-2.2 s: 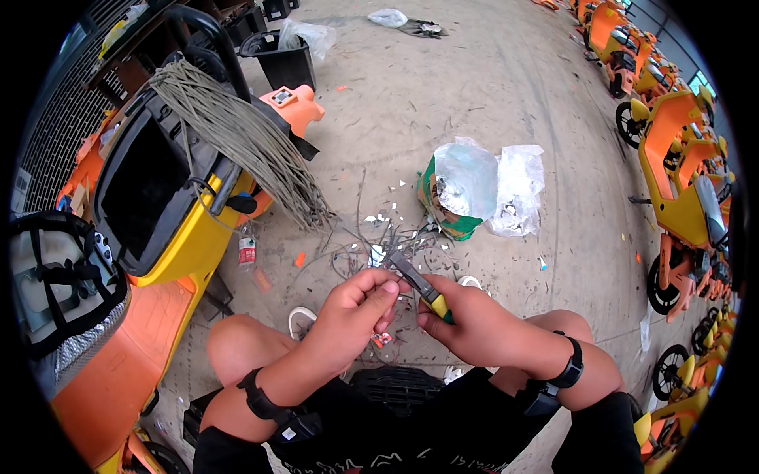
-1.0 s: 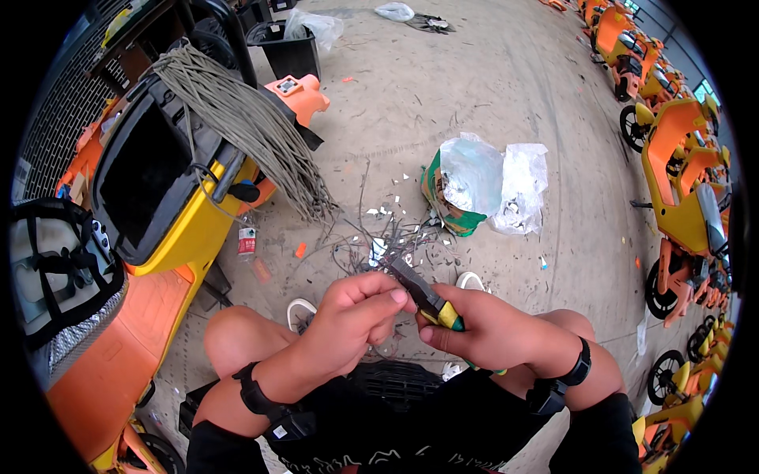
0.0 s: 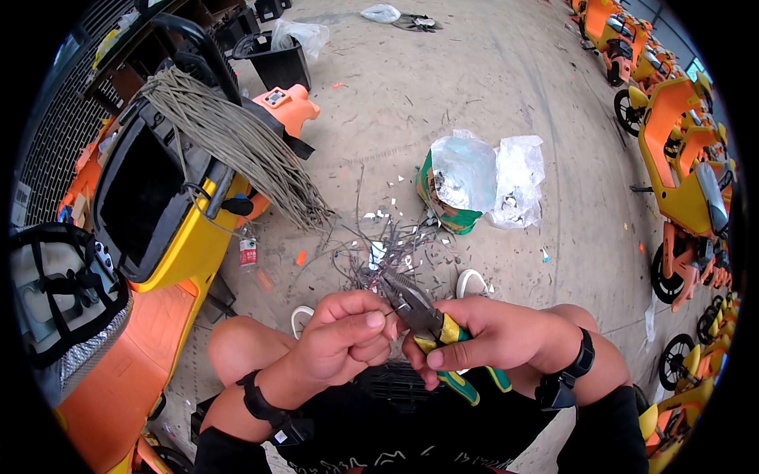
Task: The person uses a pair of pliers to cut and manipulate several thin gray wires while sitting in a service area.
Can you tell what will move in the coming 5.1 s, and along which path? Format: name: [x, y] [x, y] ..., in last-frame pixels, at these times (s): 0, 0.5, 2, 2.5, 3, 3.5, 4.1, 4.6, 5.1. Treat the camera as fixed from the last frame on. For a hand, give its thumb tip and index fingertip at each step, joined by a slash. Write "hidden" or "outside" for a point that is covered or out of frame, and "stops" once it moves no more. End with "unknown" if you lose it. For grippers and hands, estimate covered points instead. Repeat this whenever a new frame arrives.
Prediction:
green and yellow pliers: [438, 331] [452, 291] [462, 326] [443, 330] [441, 329] [441, 327] [465, 316] [498, 256] [487, 260]
thin gray wire piece: [390, 313] [370, 292] [422, 324] [419, 323] [414, 323] [412, 328] [423, 326] [359, 260] [365, 262]
left hand: [372, 315]/[390, 330] [353, 302]/[371, 316] [411, 318]/[422, 329] [421, 328]/[421, 338] [415, 329]/[415, 337] [415, 330]/[420, 339] [397, 323]/[401, 342] [341, 265]/[352, 283] [347, 265]/[358, 283]
right hand: [429, 364]/[411, 355] [440, 323]/[419, 289] [442, 337]/[437, 314] [435, 350]/[432, 321] [434, 347]/[424, 319] [433, 346]/[426, 324] [454, 339]/[446, 313] [470, 253]/[467, 261] [461, 256]/[455, 258]

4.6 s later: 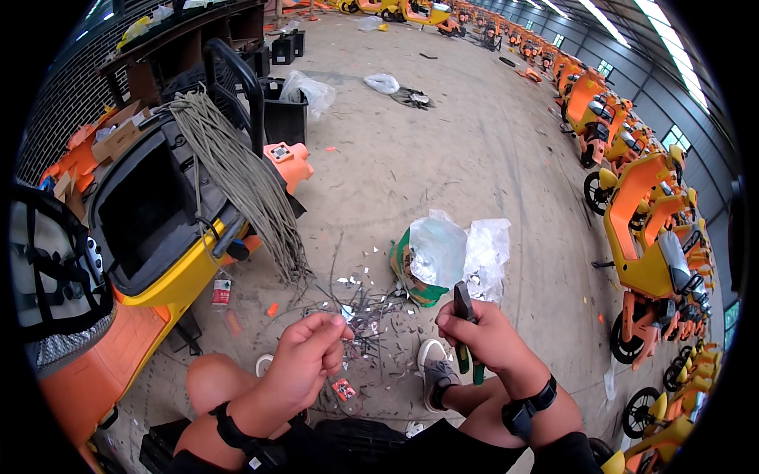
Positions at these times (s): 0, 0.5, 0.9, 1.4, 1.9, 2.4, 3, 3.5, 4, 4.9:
green and yellow pliers: [466, 325] [457, 327] [458, 328] [460, 329] [452, 333] [450, 320] [425, 357] [434, 353] [438, 370] [442, 348]
thin gray wire piece: [352, 319] [356, 321] [355, 320] [356, 321] [357, 322] [357, 321] [387, 344] [395, 356] [384, 358] [395, 364]
right hand: [443, 321]/[439, 327] [436, 323]/[430, 324] [438, 324]/[433, 322] [441, 328]/[432, 318] [430, 336]/[420, 328] [422, 319]/[415, 314] [397, 344]/[388, 341] [402, 356]/[405, 358] [422, 374]/[410, 340] [408, 346]/[408, 350]

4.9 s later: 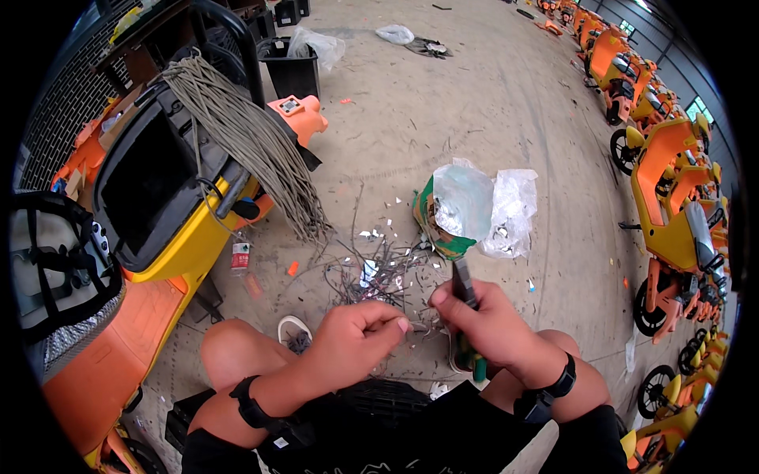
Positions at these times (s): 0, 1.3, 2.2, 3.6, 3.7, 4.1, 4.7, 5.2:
green and yellow pliers: [470, 308] [465, 318] [490, 285] [456, 342] [451, 348] [458, 335] [483, 295] [470, 317]
thin gray wire piece: [417, 326] [418, 328] [406, 312] [415, 330] [416, 332] [420, 328] [419, 292] [401, 293]
left hand: [406, 327]/[406, 329] [404, 324]/[403, 328] [391, 325]/[390, 316] [406, 328]/[407, 334] [408, 331]/[408, 338] [408, 335]/[408, 329] [393, 301]/[408, 312] [377, 280]/[391, 293]
right hand: [432, 306]/[433, 309] [448, 322]/[440, 289] [461, 276]/[455, 280] [459, 338]/[430, 316] [458, 340]/[428, 323] [426, 325]/[427, 338] [455, 277]/[454, 293] [445, 304]/[432, 296]

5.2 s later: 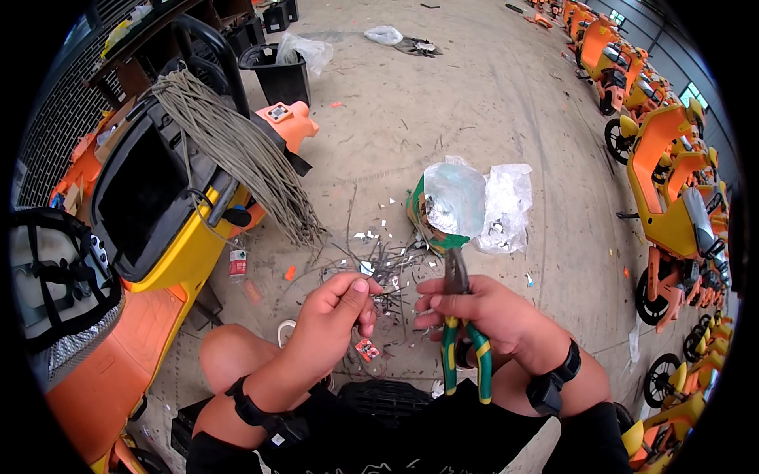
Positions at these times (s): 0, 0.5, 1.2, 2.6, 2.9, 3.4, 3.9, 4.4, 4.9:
green and yellow pliers: [460, 314] [436, 338] [433, 341] [417, 334] [422, 338] [424, 335] [430, 347] [432, 338] [467, 302]
thin gray wire piece: [389, 293] [395, 298] [410, 318] [405, 301] [405, 311] [399, 324] [397, 336] [402, 331] [396, 322]
left hand: [364, 281]/[379, 293] [376, 295]/[390, 305] [403, 324]/[407, 324] [393, 305]/[399, 309] [396, 316]/[400, 319] [392, 323]/[399, 342] [384, 338]/[397, 357] [392, 332]/[404, 345] [379, 319]/[395, 327]
right hand: [434, 303]/[422, 294] [415, 349]/[399, 304] [406, 349]/[387, 330] [409, 356]/[399, 319] [414, 361]/[412, 351] [417, 356]/[416, 337] [426, 371]/[407, 373] [426, 363]/[404, 344] [442, 296]/[447, 299]

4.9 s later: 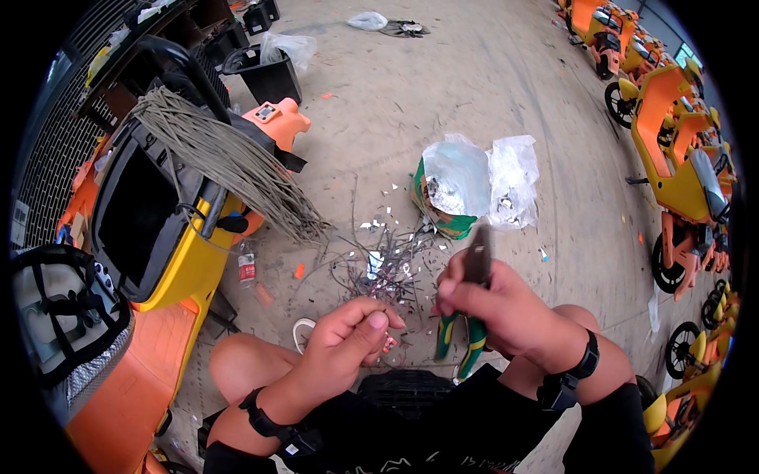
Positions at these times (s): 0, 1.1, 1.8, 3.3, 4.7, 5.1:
green and yellow pliers: [472, 292] [459, 346] [476, 329] [479, 316] [442, 285] [408, 274]
thin gray wire piece: [398, 319] [419, 336] [423, 333] [417, 327] [391, 294] [385, 284]
left hand: [379, 318]/[398, 324] [410, 342]/[419, 350] [400, 350]/[407, 365] [384, 346]/[395, 357] [397, 303]/[414, 302] [382, 300]/[393, 290]
right hand: [444, 288]/[450, 290] [456, 352]/[431, 330] [461, 335]/[446, 317] [463, 327]/[458, 305] [411, 280]/[391, 251] [384, 336]/[374, 262]

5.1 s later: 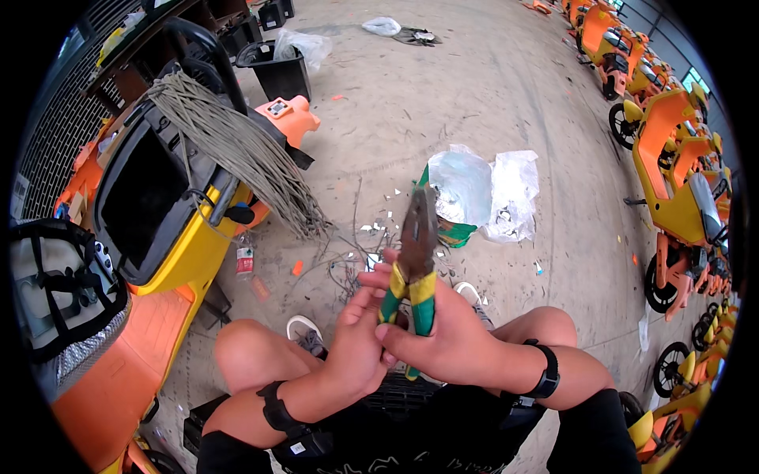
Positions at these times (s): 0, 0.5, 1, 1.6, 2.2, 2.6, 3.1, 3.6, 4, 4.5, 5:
green and yellow pliers: [414, 273] [457, 241] [435, 266] [446, 251] [472, 223] [474, 226] [474, 225] [472, 226] [476, 233] [478, 259] [460, 306]
thin gray wire piece: [389, 282] [382, 269] [391, 283] [402, 296] [405, 290] [406, 286] [404, 288] [403, 283] [372, 261] [368, 260] [408, 293]
left hand: [386, 297]/[396, 288] [360, 273]/[377, 272] [369, 285]/[389, 291] [388, 308]/[401, 321] [389, 306]/[405, 313] [391, 303]/[409, 314] [384, 304]/[404, 313] [383, 305]/[400, 313] [351, 279]/[367, 285] [347, 274]/[365, 277] [392, 293]/[404, 299]
right hand: [387, 331]/[382, 259] [457, 328]/[416, 246] [425, 329]/[408, 277] [438, 292]/[417, 263] [461, 268]/[440, 235] [462, 273]/[444, 235] [463, 270]/[446, 233] [463, 271]/[445, 231] [474, 286]/[453, 233] [459, 299]/[455, 265] [423, 322]/[422, 318]

